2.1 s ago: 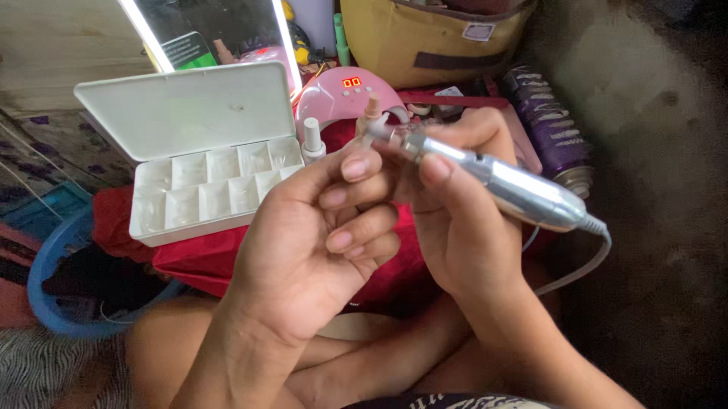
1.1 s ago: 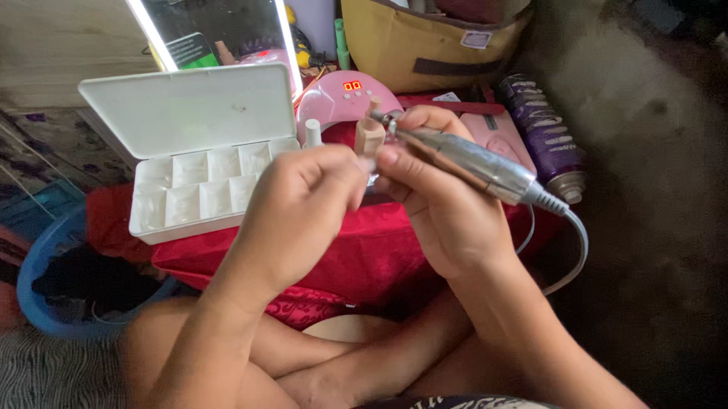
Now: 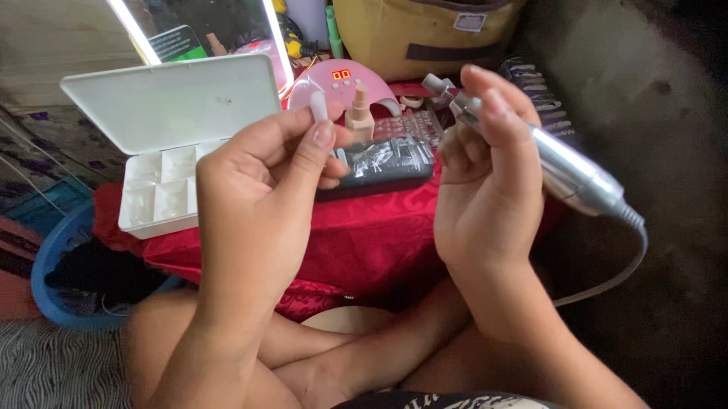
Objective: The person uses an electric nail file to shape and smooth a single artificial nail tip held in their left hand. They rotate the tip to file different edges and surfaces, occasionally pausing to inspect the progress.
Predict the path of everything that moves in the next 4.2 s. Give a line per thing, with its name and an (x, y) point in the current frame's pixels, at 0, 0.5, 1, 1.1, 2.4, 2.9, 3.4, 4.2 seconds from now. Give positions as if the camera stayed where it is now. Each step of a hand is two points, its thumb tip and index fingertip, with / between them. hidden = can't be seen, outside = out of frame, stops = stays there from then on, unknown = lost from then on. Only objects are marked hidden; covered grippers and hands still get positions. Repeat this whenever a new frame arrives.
silver electric nail file: (541, 155) (474, 165) (470, 169) (472, 167) (471, 153) stops
frosted white artificial nail tip: (318, 108) (335, 126) (340, 144) (342, 139) (342, 131) (347, 126) (347, 128) (355, 132)
left hand: (327, 124)/(341, 119) (337, 142)/(332, 144) (344, 154)/(325, 179) (344, 155)/(324, 185) (322, 141)/(349, 168) (318, 141)/(341, 167) (320, 143)/(340, 169) (332, 146)/(352, 174)
right hand: (495, 104)/(480, 79) (385, 155)/(413, 136) (384, 152)/(409, 139) (388, 150)/(412, 138) (418, 139)/(419, 132) (424, 132)/(425, 136) (424, 129)/(422, 139) (434, 131)/(433, 156)

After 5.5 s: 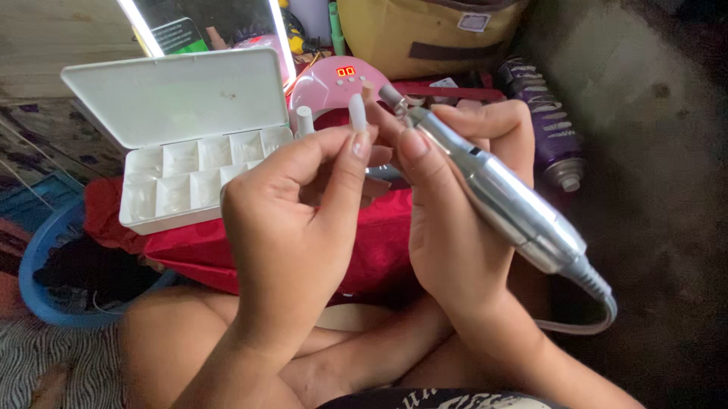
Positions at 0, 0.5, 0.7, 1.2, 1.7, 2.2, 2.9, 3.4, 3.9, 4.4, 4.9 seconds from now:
silver electric nail file: (498, 195) (471, 213) (464, 219) (471, 225) (472, 217) (476, 207) (471, 143) (458, 160) (506, 127) (491, 115) (486, 121)
frosted white artificial nail tip: (357, 114) (360, 111) (361, 113) (376, 125) (375, 132) (368, 134) (374, 121) (351, 151) (398, 119) (393, 148) (386, 154)
left hand: (361, 141)/(369, 133) (362, 138)/(376, 126) (364, 139)/(377, 129) (377, 155)/(382, 147) (376, 156)/(378, 151) (367, 157)/(369, 151) (350, 146)/(344, 144) (325, 135)/(331, 153) (338, 172)/(345, 146) (345, 202)/(373, 171) (349, 202)/(374, 169)
right hand: (411, 139)/(448, 130) (380, 137)/(431, 136) (375, 144)/(428, 143) (379, 150)/(433, 147) (377, 149)/(431, 148) (386, 138)/(436, 129) (389, 128)/(411, 94) (364, 166)/(380, 111) (427, 121)/(440, 85) (422, 126)/(429, 87) (413, 135)/(427, 92)

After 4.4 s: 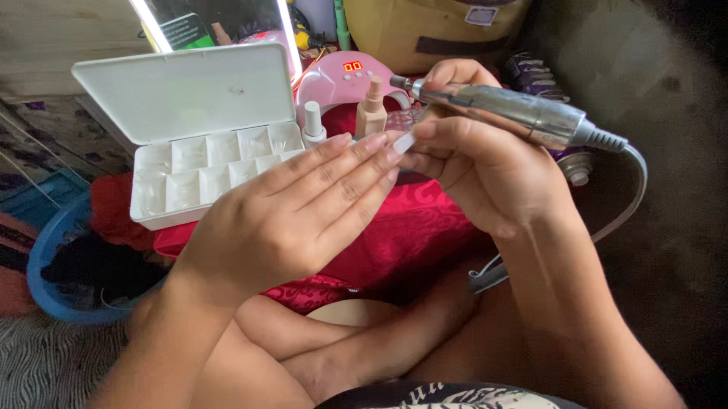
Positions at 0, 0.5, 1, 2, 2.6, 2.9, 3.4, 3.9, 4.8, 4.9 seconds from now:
silver electric nail file: (503, 109) (498, 115) (478, 140) (491, 133) (485, 114) (482, 115) (474, 122) (457, 159) (488, 147) (487, 143)
frosted white artificial nail tip: (403, 143) (396, 150) (395, 173) (404, 170) (396, 159) (395, 161) (392, 143) (362, 141) (365, 124) (366, 126)
left hand: (355, 197)/(384, 166) (359, 197)/(385, 164) (361, 215)/(384, 180) (366, 211)/(391, 173) (358, 200)/(384, 167) (355, 203)/(381, 166) (346, 172)/(360, 143) (366, 146)/(370, 138) (368, 139)/(375, 140) (369, 143)/(373, 144)
right hand: (433, 121)/(439, 81) (424, 130)/(438, 86) (419, 157)/(428, 125) (427, 150)/(437, 117) (421, 139)/(429, 99) (420, 141)/(428, 102) (415, 128)/(426, 106) (390, 144)/(414, 128) (419, 135)/(437, 124) (422, 132)/(437, 121)

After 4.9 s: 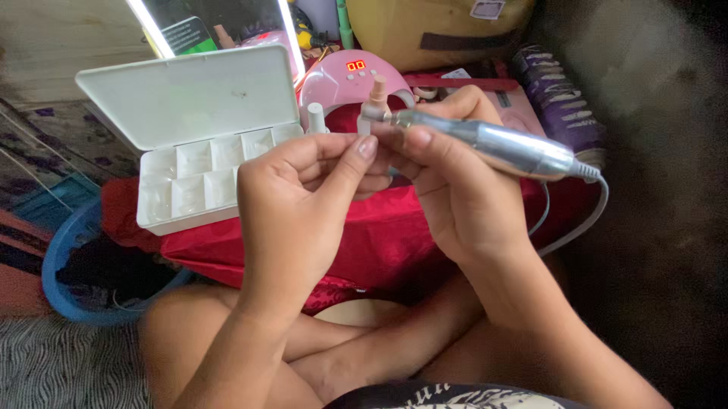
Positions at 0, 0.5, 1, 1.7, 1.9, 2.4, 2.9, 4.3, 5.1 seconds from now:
silver electric nail file: (487, 141) (480, 140) (463, 156) (456, 133) (499, 106) (498, 106) (504, 114) (494, 108) (507, 138)
frosted white artificial nail tip: (364, 126) (362, 133) (358, 138) (345, 113) (336, 93) (355, 91) (357, 92) (379, 111) (367, 118)
left hand: (368, 143)/(372, 143) (363, 146)/(371, 147) (363, 150)/(363, 147) (346, 124)/(349, 123) (328, 109)/(344, 111) (334, 107)/(358, 129) (331, 109)/(358, 133) (364, 131)/(386, 144) (360, 140)/(354, 141)
right hand: (421, 131)/(435, 120) (412, 133)/(427, 125) (382, 141)/(402, 130) (374, 117)/(396, 108) (429, 84)/(441, 75) (436, 101)/(440, 79) (442, 101)/(449, 98) (457, 95)/(455, 102) (430, 122)/(453, 104)

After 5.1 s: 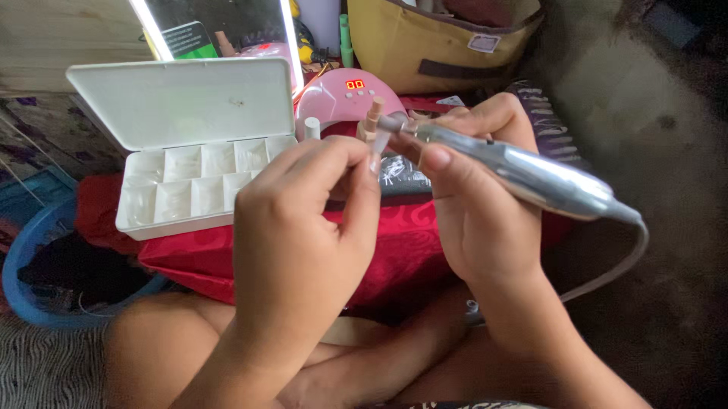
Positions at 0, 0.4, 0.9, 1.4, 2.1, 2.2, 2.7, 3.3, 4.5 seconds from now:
silver electric nail file: (514, 170) (533, 161) (457, 161) (416, 162) (408, 167) (409, 167) (494, 160) (439, 171) (517, 146)
frosted white artificial nail tip: (380, 142) (378, 154) (377, 163) (359, 168) (360, 164) (361, 164) (366, 161) hidden hidden
left hand: (371, 163)/(364, 163) (369, 171)/(363, 174) (364, 195)/(353, 185) (364, 208)/(348, 166) (380, 216)/(365, 169) (381, 215)/(365, 169) (394, 204)/(379, 156) (401, 209)/(394, 161) (410, 168)/(410, 153)
right hand: (440, 149)/(462, 134) (479, 128)/(479, 121) (386, 158)/(406, 132) (370, 164)/(385, 144) (372, 164)/(387, 140) (373, 165)/(390, 142) (443, 146)/(464, 127) (407, 171)/(417, 139) (451, 146)/(475, 117)

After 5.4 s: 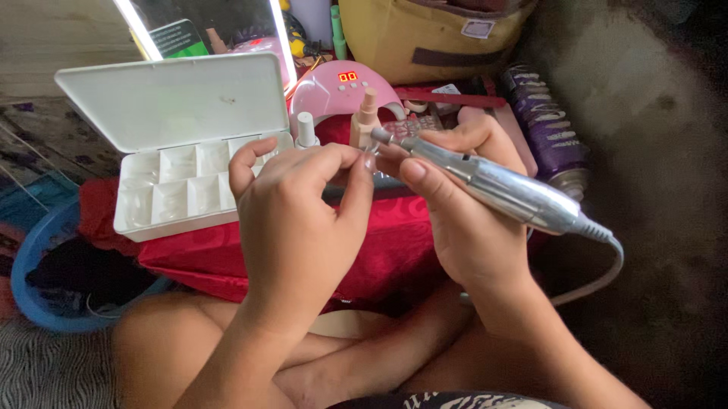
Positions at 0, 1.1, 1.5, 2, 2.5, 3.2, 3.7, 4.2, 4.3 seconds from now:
silver electric nail file: (495, 184) (500, 182) (502, 178) (504, 177) (508, 175) (500, 186) stops
right hand: (411, 165)/(440, 152) (417, 150)/(441, 139) (422, 156)/(441, 134) (422, 153)/(444, 135) (427, 149)/(449, 135) (410, 160)/(435, 151) (411, 151)/(434, 139) (406, 155)/(428, 143) (407, 151)/(430, 148)

